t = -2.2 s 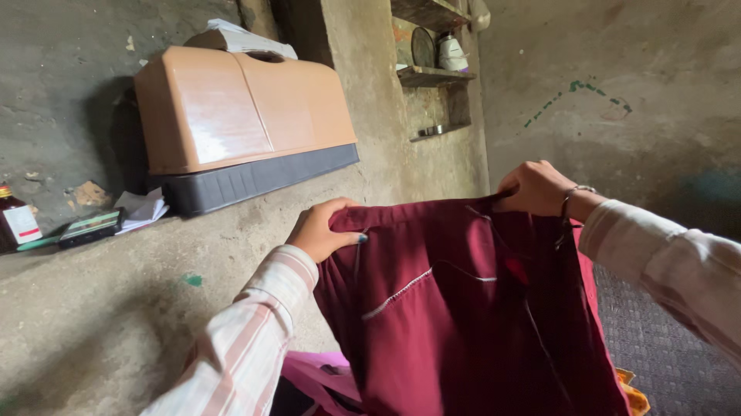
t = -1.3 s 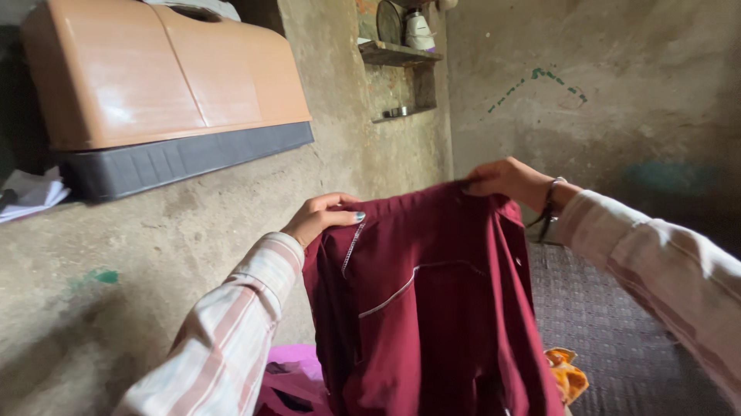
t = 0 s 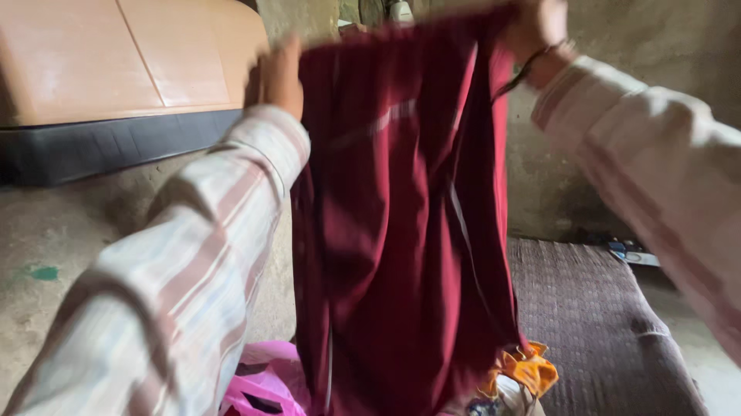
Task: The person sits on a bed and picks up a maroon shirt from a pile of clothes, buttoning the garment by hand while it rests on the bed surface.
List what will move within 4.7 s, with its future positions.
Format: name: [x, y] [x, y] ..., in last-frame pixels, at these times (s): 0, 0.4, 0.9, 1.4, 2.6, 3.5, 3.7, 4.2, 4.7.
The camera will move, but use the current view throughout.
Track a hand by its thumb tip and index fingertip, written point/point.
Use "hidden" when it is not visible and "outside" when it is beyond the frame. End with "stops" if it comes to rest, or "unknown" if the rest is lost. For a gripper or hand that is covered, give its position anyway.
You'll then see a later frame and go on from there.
maroon button-up shirt: [403, 220] [420, 375] [416, 302] [457, 264] outside outside outside outside outside
left hand: [287, 73]/[298, 63] [333, 269]/[343, 267] [306, 231]/[303, 226] [283, 94]/[264, 99] outside outside outside outside outside
right hand: [497, 84]/[510, 75] [500, 161]/[508, 152] [521, 190]/[524, 187] [669, 19]/[679, 27] outside outside outside outside outside

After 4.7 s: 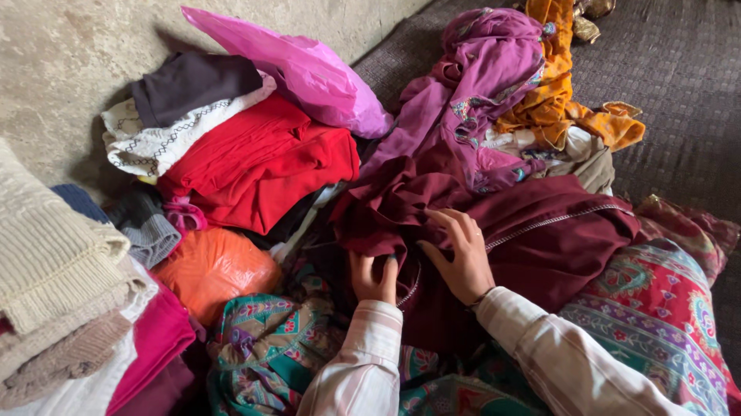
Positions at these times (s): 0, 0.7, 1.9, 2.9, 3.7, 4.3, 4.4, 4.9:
left hand: [390, 259]/[382, 248] [408, 297]/[398, 246] [380, 265]/[369, 256] [398, 260]/[388, 263] [398, 263]/[391, 259] [398, 263]/[392, 264] stops
right hand: [424, 246]/[431, 212] [411, 269]/[412, 251] [432, 259]/[433, 248] [413, 266]/[416, 252] [426, 256]/[428, 246] [413, 270]/[413, 259] stops

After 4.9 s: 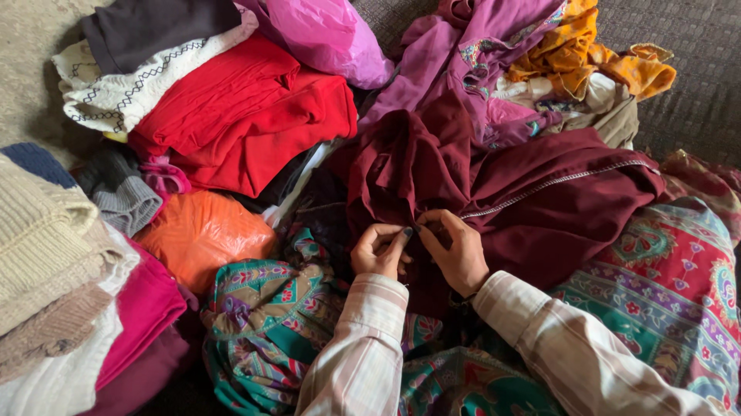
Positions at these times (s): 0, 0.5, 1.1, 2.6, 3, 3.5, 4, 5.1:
right hand: [421, 231]/[423, 222] [418, 229]/[418, 221] [425, 227]/[417, 221] [417, 231]/[419, 224] [426, 227]/[423, 221] [429, 223]/[425, 217] [423, 229]/[422, 223] [412, 239]/[406, 220]

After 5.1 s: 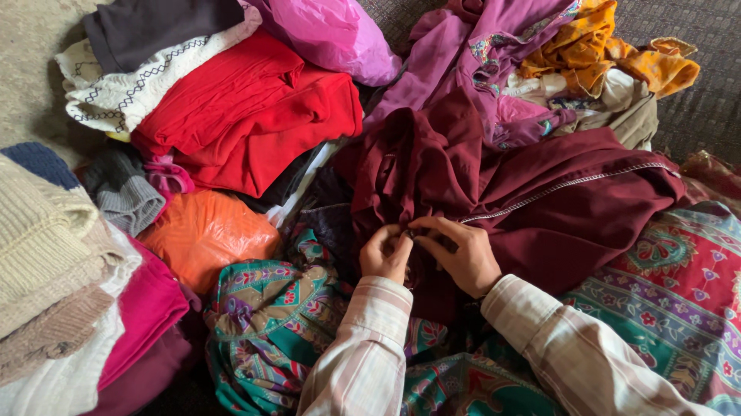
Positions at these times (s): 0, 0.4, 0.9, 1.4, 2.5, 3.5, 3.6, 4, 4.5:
maroon button-up shirt: [496, 196] [493, 196] [495, 195] [487, 220] [494, 196] [496, 186] [492, 188] stops
left hand: [411, 231]/[408, 230] [413, 229]/[408, 229] [417, 238]/[393, 201] [398, 203]/[384, 197] [401, 219]/[381, 203] [401, 212]/[396, 207] [400, 213]/[398, 207] [409, 214]/[404, 213] [410, 217]/[405, 217]
right hand: [419, 242]/[412, 222] [430, 225]/[423, 219] [423, 234]/[434, 203] [460, 159]/[469, 140] [452, 196]/[452, 168] [432, 211]/[435, 196] [429, 212]/[432, 203] [428, 222]/[426, 213] [435, 219]/[428, 212]

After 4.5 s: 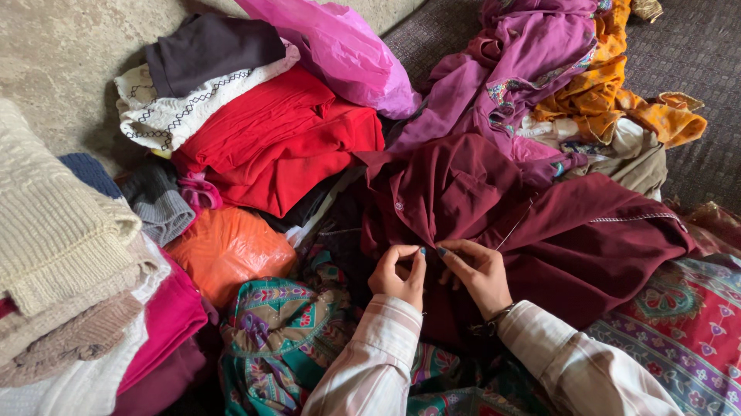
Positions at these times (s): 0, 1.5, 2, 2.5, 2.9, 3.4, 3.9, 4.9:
maroon button-up shirt: [498, 229] [502, 228] [496, 239] [504, 235] [508, 246] [510, 206] [499, 217] [499, 214]
left hand: [421, 251]/[417, 250] [412, 251]/[408, 235] [406, 262]/[377, 235] [414, 260]/[404, 256] [407, 174]/[399, 173] [432, 204]/[424, 194] [433, 244]/[427, 237] [432, 253]/[425, 244]
right hand: [445, 254]/[439, 246] [446, 250]/[447, 236] [485, 241]/[496, 223] [477, 253]/[488, 245] [451, 179]/[454, 193] [468, 196]/[473, 195] [454, 257]/[456, 244] [441, 258]/[444, 245]

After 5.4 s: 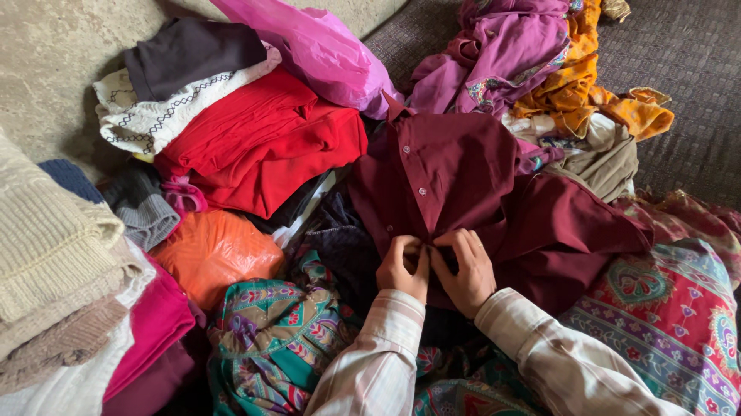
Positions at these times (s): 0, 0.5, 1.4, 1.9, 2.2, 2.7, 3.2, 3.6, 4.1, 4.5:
left hand: [427, 247]/[418, 242] [422, 245]/[421, 240] [419, 243]/[418, 238] [419, 243]/[418, 240] [419, 245]/[417, 242] [426, 246]/[419, 243] [415, 245]/[412, 237] [412, 245]/[399, 241] [418, 245]/[407, 240] [439, 253]/[415, 224]
right hand: [434, 251]/[439, 241] [435, 251]/[439, 240] [437, 245]/[437, 233] [435, 246]/[436, 236] [444, 247]/[434, 235] [432, 250]/[435, 237] [427, 254]/[432, 236] [430, 250]/[429, 238] [436, 240]/[430, 236] [451, 232]/[451, 222]

